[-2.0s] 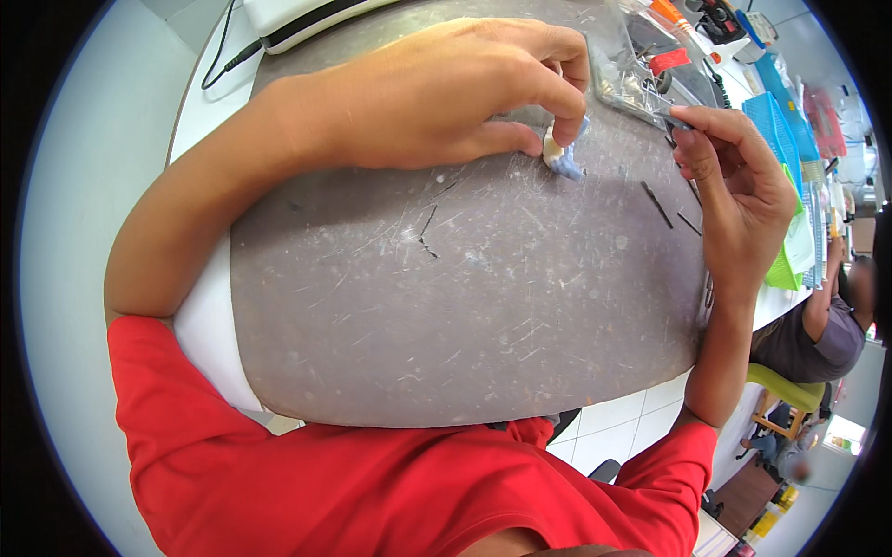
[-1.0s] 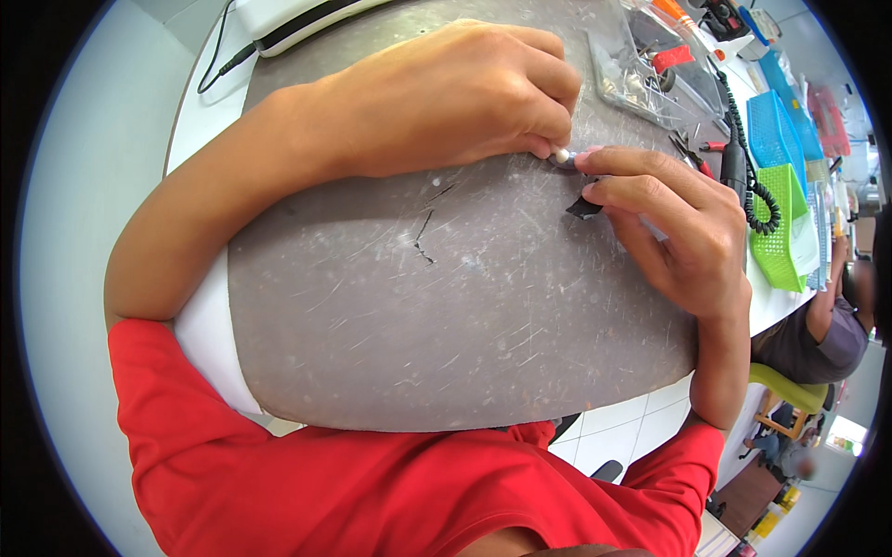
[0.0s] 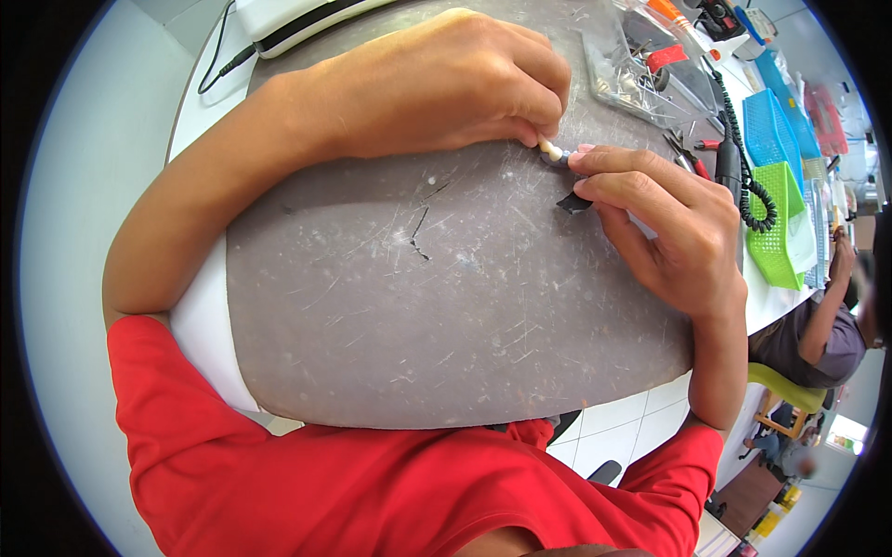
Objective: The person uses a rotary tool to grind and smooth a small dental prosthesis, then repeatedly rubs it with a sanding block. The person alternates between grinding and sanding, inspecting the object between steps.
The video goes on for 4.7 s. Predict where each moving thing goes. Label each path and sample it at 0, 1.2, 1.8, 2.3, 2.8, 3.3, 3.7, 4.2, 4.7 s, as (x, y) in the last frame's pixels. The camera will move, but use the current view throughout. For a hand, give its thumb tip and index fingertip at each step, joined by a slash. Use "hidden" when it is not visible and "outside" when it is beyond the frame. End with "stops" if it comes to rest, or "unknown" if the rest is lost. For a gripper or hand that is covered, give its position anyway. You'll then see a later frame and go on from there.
ivory dental bridge: (549, 149) (555, 150) (551, 150) (555, 157) (586, 107) (604, 108) (602, 116) (581, 126) (584, 134)
blue-gray dental arch model: (562, 159) (553, 161) (550, 160) (566, 144) (583, 127) (598, 128) (598, 136) (594, 151) (591, 158)
small black sanding sheet: (574, 202) (580, 154) (572, 151) (576, 152) (630, 119) (643, 121) (642, 125) (634, 134) (629, 139)
left hand: (528, 139)/(534, 131) (529, 135)/(539, 127) (529, 134)/(537, 129) (534, 153)/(545, 139) (572, 154)/(607, 111) (567, 140)/(603, 89) (569, 148)/(607, 95) (564, 160)/(599, 136) (569, 164)/(595, 128)
right hand: (605, 200)/(589, 189) (611, 161)/(597, 148) (599, 161)/(594, 122) (584, 179)/(601, 155) (620, 145)/(653, 132) (632, 148)/(664, 137) (634, 157)/(666, 142) (622, 165)/(656, 146) (622, 169)/(649, 152)

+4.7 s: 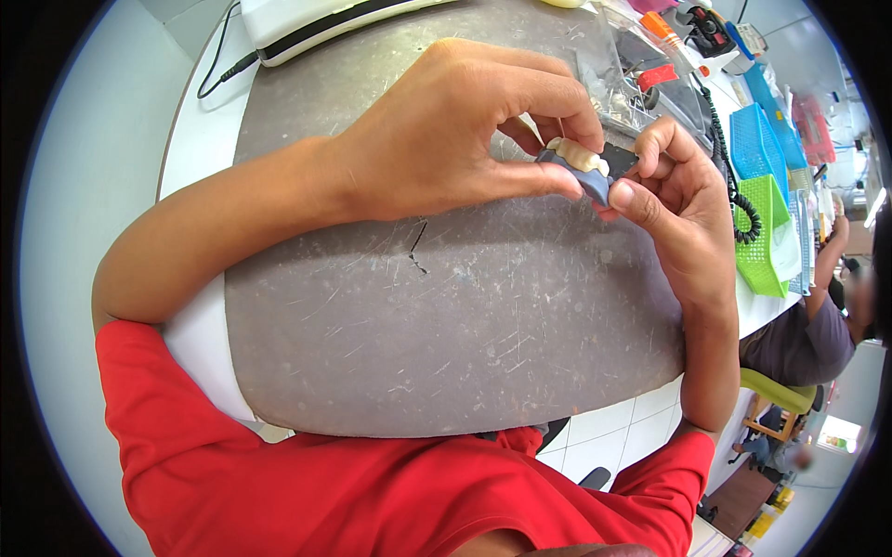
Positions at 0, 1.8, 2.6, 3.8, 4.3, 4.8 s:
ivory dental bridge: (577, 155) (558, 202) (557, 203) stops
blue-gray dental arch model: (583, 177) hidden hidden hidden hidden (566, 205)
small black sanding sheet: (619, 159) (569, 197) (573, 200) (567, 199) (568, 201) (586, 154)
left hand: (561, 183)/(588, 149) (537, 202)/(547, 182) (534, 196)/(540, 183) (534, 200)/(542, 184) (532, 199)/(538, 183) (524, 204)/(534, 186)
right hand: (612, 188)/(638, 171) (599, 216)/(573, 189) (599, 218)/(583, 198) (594, 207)/(586, 198) (592, 208)/(586, 200) (623, 179)/(609, 164)

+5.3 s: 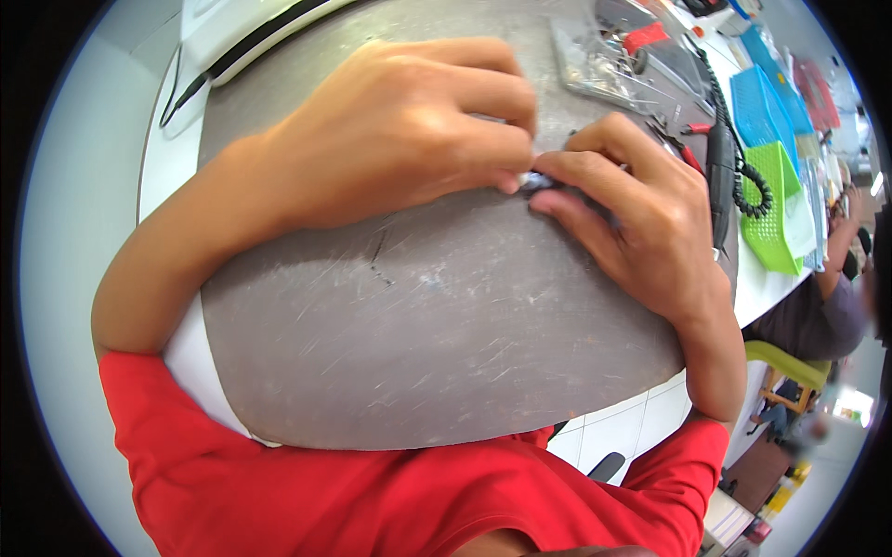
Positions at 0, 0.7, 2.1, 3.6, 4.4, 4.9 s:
ivory dental bridge: (520, 181) (515, 181) (532, 223) (526, 203) stops
black rotary tool with coiled cord: (721, 174) (721, 174) (776, 202) (672, 289) stops
left hand: (488, 184)/(500, 161) (479, 186)/(496, 162) (545, 213)/(564, 188) (509, 164)/(537, 154) (513, 163)/(547, 161) (514, 161)/(546, 163)
right hand: (550, 201)/(551, 166) (554, 203)/(555, 183) (776, 239)/(756, 262) (562, 258)/(621, 186) (569, 260)/(624, 190) (575, 259)/(622, 188)

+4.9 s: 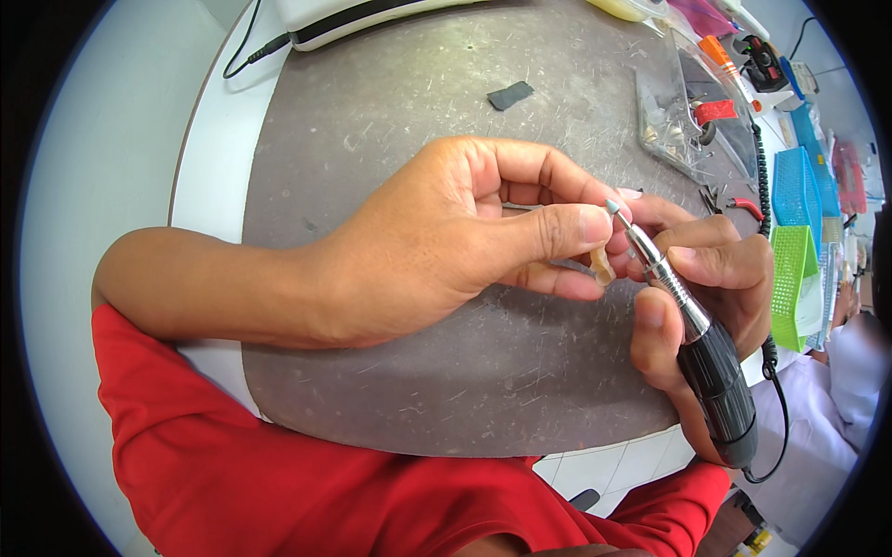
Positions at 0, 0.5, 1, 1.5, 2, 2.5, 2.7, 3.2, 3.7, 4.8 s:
ivory dental bridge: (602, 258) (602, 259) (602, 260) (601, 261) (583, 275) (567, 305) (580, 264) (606, 159) hidden (533, 140)
black rotary tool with coiled cord: (704, 355) (703, 354) (705, 356) (706, 354) (815, 336) (766, 282) (748, 263) (743, 256) (728, 265) (741, 268)
right hand: (631, 313)/(682, 260) (628, 322)/(685, 261) (630, 321)/(686, 262) (628, 327)/(685, 262) (821, 285)/(801, 249) (745, 296)/(760, 269) (728, 280)/(753, 258) (718, 282)/(745, 270) (704, 284)/(736, 276) (551, 316)/(570, 281)

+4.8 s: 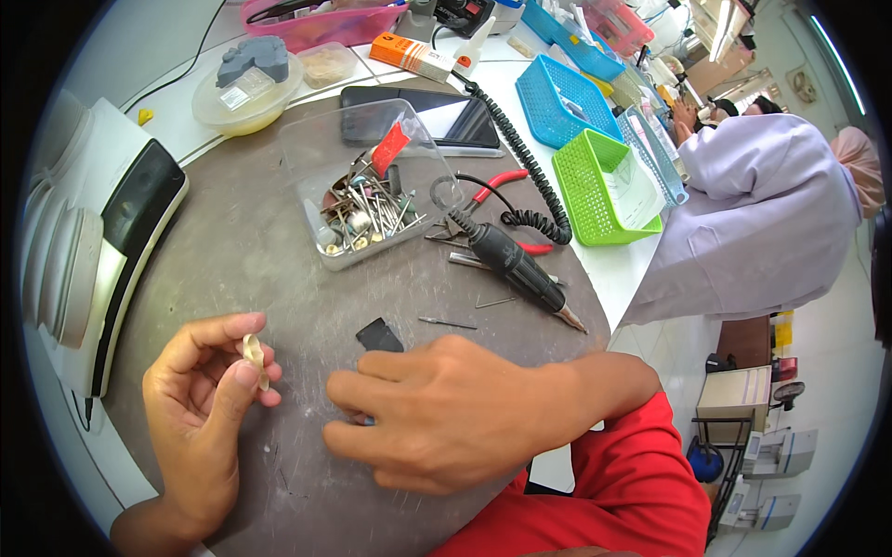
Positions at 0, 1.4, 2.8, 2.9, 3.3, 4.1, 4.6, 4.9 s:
ivory dental bridge: (255, 361) (275, 376) (294, 389) (299, 387) (298, 385) (307, 374) (313, 380) (327, 398)
blue-gray dental arch model: hidden (314, 346) (327, 353) (330, 351) (332, 338) (331, 343) (343, 335) (353, 349)
left hand: (253, 356)/(253, 315) (269, 374)/(284, 308) (295, 389)/(292, 350) (298, 388)/(295, 350) (293, 386)/(300, 356) (316, 388)/(304, 363) (313, 386)/(309, 364) (324, 406)/(323, 392)
right hand: (378, 453)/(364, 430) (346, 397)/(305, 275) (354, 394)/(309, 297) (355, 392)/(314, 290) (354, 383)/(320, 273) (352, 387)/(310, 290) (356, 371)/(328, 294) (366, 380)/(337, 326)

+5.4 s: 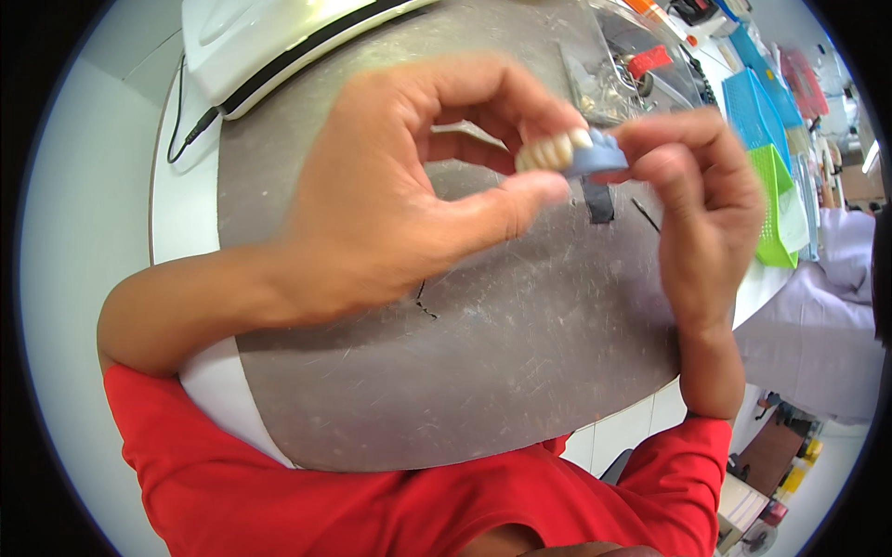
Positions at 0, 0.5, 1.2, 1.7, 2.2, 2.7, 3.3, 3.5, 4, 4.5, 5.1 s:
ivory dental bridge: (552, 150) (537, 194) (515, 170) (515, 170) (515, 170) (529, 185) stops
blue-gray dental arch model: (591, 157) (548, 190) (521, 185) (521, 185) (529, 188) (538, 192) (535, 193) (535, 193) (536, 194) (542, 187) (533, 194)
small black sanding sheet: (598, 201) (594, 193) (577, 185) (549, 150) (558, 159) (552, 230) (546, 235) (546, 232) (547, 230) (583, 183) (560, 185)
left hand: (547, 184)/(565, 138) (505, 181)/(531, 177) (493, 162)/(486, 130) (522, 212)/(521, 145) (521, 178)/(529, 144) (493, 182)/(522, 168) (487, 178)/(509, 168) (492, 181)/(510, 166) (497, 182)/(508, 170) (499, 182)/(510, 170) (506, 185)/(516, 169)
right hand: (648, 153)/(643, 120) (614, 197)/(611, 163) (617, 188)/(596, 167) (580, 173)/(573, 150) (587, 169)/(581, 147) (584, 223)/(575, 216) (580, 228)/(576, 219) (579, 226)/(575, 218) (574, 220)/(574, 213) (616, 175)/(608, 164) (592, 174)/(583, 166)

